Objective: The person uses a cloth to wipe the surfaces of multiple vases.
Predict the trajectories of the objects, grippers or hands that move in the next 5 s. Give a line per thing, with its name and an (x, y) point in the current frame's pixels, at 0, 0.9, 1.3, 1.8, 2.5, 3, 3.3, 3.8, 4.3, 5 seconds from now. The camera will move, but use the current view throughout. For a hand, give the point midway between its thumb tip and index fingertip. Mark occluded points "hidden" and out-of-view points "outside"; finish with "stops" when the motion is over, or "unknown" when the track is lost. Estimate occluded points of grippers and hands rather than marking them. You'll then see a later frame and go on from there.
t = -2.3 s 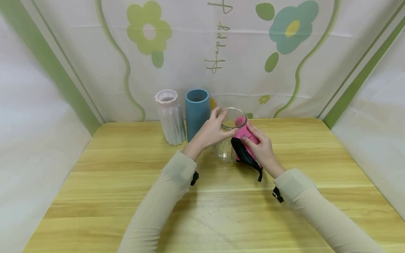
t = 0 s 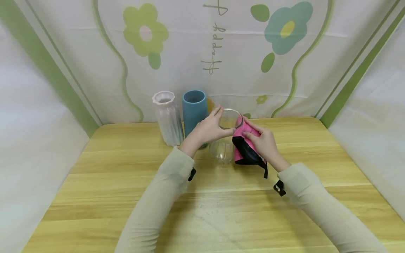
pink cloth with black trim: (247, 144) (246, 154) (246, 158) (246, 144) (246, 152) (246, 155) (246, 150) (245, 146) (246, 157) (247, 144)
right hand: (244, 127) (242, 140) (242, 144) (243, 126) (241, 138) (241, 142) (242, 133) (241, 131) (242, 144) (243, 128)

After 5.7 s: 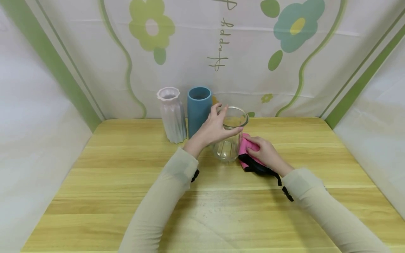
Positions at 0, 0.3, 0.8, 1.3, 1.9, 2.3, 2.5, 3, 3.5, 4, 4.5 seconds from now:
pink cloth with black trim: (251, 155) (251, 155) (252, 143) (251, 150) (251, 153) (253, 144) (253, 148) (252, 155) (253, 149) (253, 151) (253, 155)
right hand: (248, 142) (248, 142) (249, 127) (247, 134) (248, 138) (250, 127) (249, 131) (248, 141) (250, 132) (248, 136) (249, 140)

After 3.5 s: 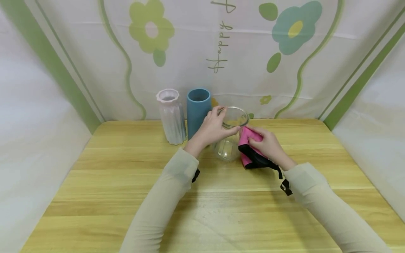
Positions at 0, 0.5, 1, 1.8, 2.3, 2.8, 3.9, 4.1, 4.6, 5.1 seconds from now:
right hand: (249, 133) (247, 137) (248, 142) (249, 132) (249, 142) (250, 131) (249, 138) (251, 129) (249, 132) (249, 141)

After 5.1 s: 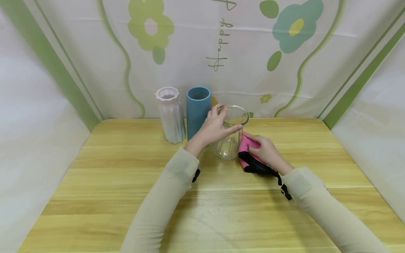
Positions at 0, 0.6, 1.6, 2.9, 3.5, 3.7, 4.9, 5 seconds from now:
pink cloth with black trim: (251, 155) (251, 143) (251, 150) (251, 155) (251, 143) stops
right hand: (248, 140) (250, 125) (248, 133) (248, 140) (249, 126) stops

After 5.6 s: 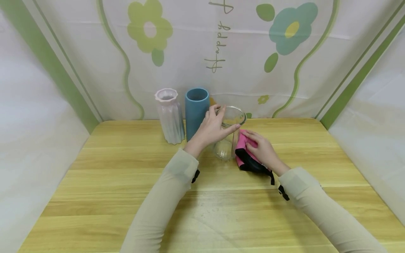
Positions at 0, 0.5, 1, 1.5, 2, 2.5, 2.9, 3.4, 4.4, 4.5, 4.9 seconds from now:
pink cloth with black trim: (247, 153) (248, 141) (247, 147) (245, 150) (246, 142) (246, 152) (246, 153) (248, 140) (247, 150) (247, 149) (248, 142)
right hand: (245, 137) (248, 123) (245, 132) (242, 139) (246, 129) (243, 140) (244, 139) (247, 125) (245, 136) (246, 134) (247, 128)

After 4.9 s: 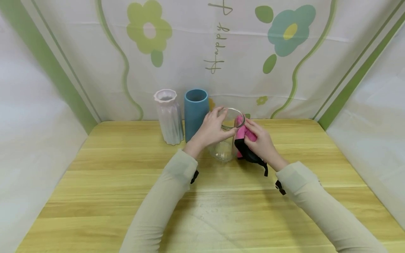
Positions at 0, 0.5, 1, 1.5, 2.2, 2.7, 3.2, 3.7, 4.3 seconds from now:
pink cloth with black trim: (247, 143) (246, 154) (248, 142) (246, 145) (246, 149) (246, 144) (246, 154) (246, 148) (246, 146)
right hand: (246, 129) (243, 141) (246, 127) (244, 131) (244, 134) (245, 130) (243, 141) (245, 132) (245, 132)

